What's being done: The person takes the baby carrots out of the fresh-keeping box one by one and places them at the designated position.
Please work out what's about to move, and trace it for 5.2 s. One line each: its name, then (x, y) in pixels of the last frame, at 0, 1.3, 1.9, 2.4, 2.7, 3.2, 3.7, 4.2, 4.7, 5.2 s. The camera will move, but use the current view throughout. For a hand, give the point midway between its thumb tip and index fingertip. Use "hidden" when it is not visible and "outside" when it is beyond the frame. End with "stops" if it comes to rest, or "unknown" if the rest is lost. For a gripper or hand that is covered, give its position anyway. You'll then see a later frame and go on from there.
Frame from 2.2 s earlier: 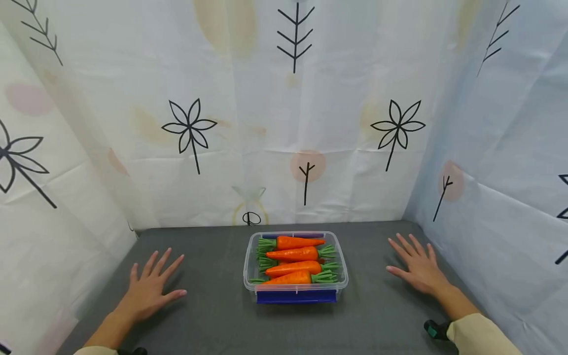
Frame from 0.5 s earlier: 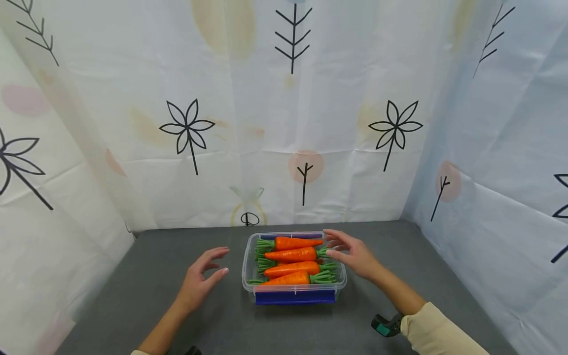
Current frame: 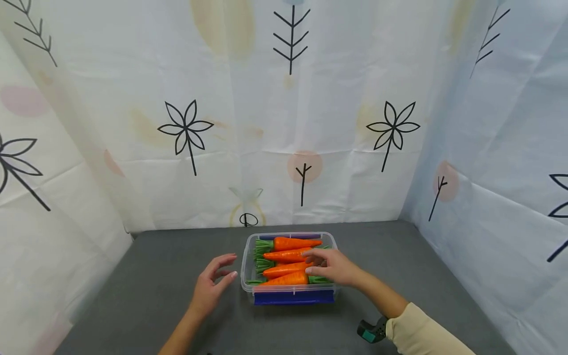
orange toy carrot with green top: (291, 279) (289, 275) (311, 245) (333, 225) (341, 225) (348, 232) (348, 241) stops
left hand: (233, 266) (246, 272) stops
right hand: (302, 266) (294, 274) (316, 247) (340, 231) (347, 232) (352, 237) (351, 244) (351, 243) (348, 226) (330, 209)

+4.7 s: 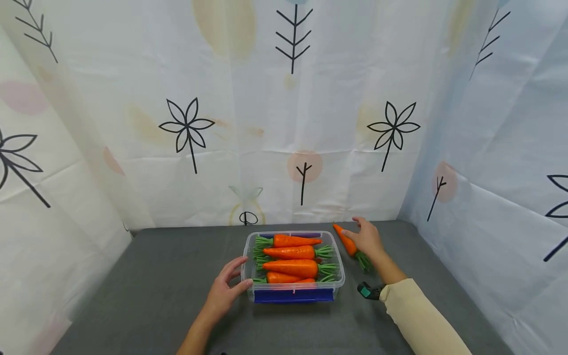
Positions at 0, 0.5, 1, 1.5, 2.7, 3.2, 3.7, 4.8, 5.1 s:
orange toy carrot with green top: (296, 252) (296, 252) (296, 252) (296, 252) (292, 251) (297, 235) (319, 219) (360, 230) (361, 234)
right hand: (348, 226) (330, 208) (304, 220) (299, 243) (297, 249) (303, 238) (325, 220) (368, 233) (370, 239)

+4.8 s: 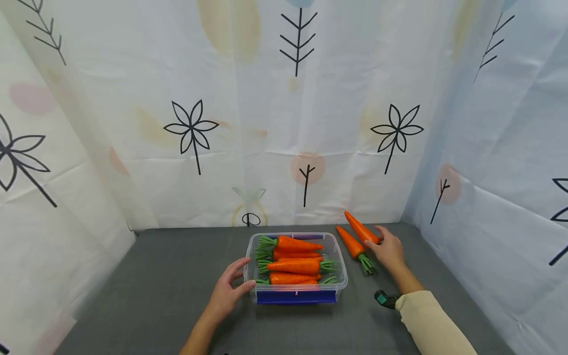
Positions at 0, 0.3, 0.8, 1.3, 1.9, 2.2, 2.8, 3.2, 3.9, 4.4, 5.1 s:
orange toy carrot with green top: (363, 232) (364, 236) (365, 241) stops
orange toy carrot with green top: (300, 266) (300, 266) (300, 266) (300, 266) (300, 266) (300, 266) (300, 266) (300, 266) (297, 266) (297, 261) (305, 230)
right hand: (370, 236) (373, 241) (373, 246) (372, 240) (351, 216) (337, 213) (305, 228) (298, 246) (302, 267) (300, 261) (308, 232)

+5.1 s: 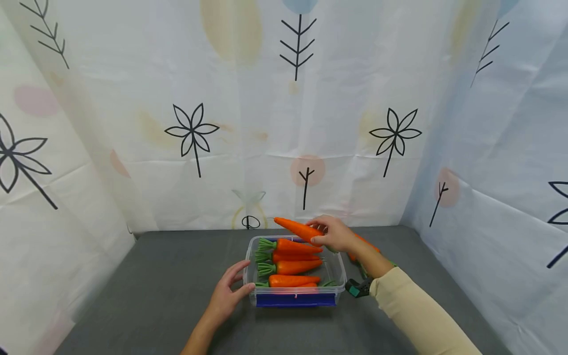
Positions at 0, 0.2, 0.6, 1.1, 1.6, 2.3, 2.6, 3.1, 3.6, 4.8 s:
orange toy carrot with green top: (304, 232) (313, 221) (334, 208) (357, 216) (370, 229) (378, 244) (377, 244) (383, 248) stops
right hand: (307, 234) (316, 223) (337, 212) (361, 220) (375, 235) (383, 249) (383, 247) (371, 233) (346, 220) (296, 240)

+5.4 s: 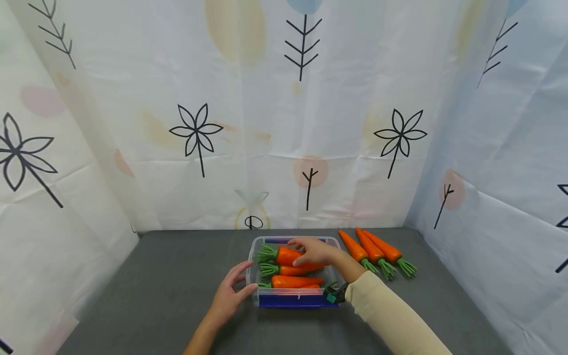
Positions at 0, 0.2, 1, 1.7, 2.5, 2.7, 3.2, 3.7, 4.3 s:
orange toy carrot with green top: (292, 257) (293, 257) (301, 250) (327, 234) (375, 232) (382, 230) (395, 237) (397, 246) (400, 250)
right hand: (288, 256) (289, 259) (297, 250) (330, 236) (380, 236) (387, 236) (400, 242) (404, 251) (407, 247)

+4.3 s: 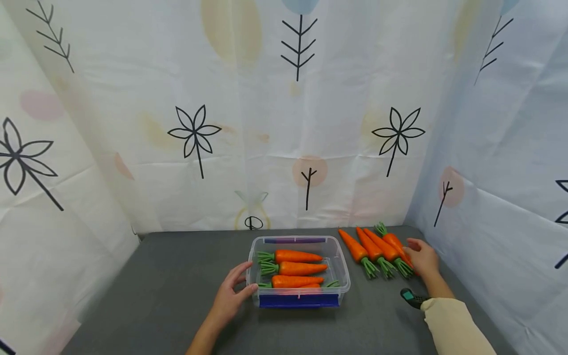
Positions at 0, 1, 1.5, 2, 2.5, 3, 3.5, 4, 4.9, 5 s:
left hand: (252, 276) (252, 276) (252, 275) (254, 274) (267, 258) (286, 249) (292, 261) (289, 266) stops
right hand: (407, 245) (374, 246) (350, 248) (335, 255) stops

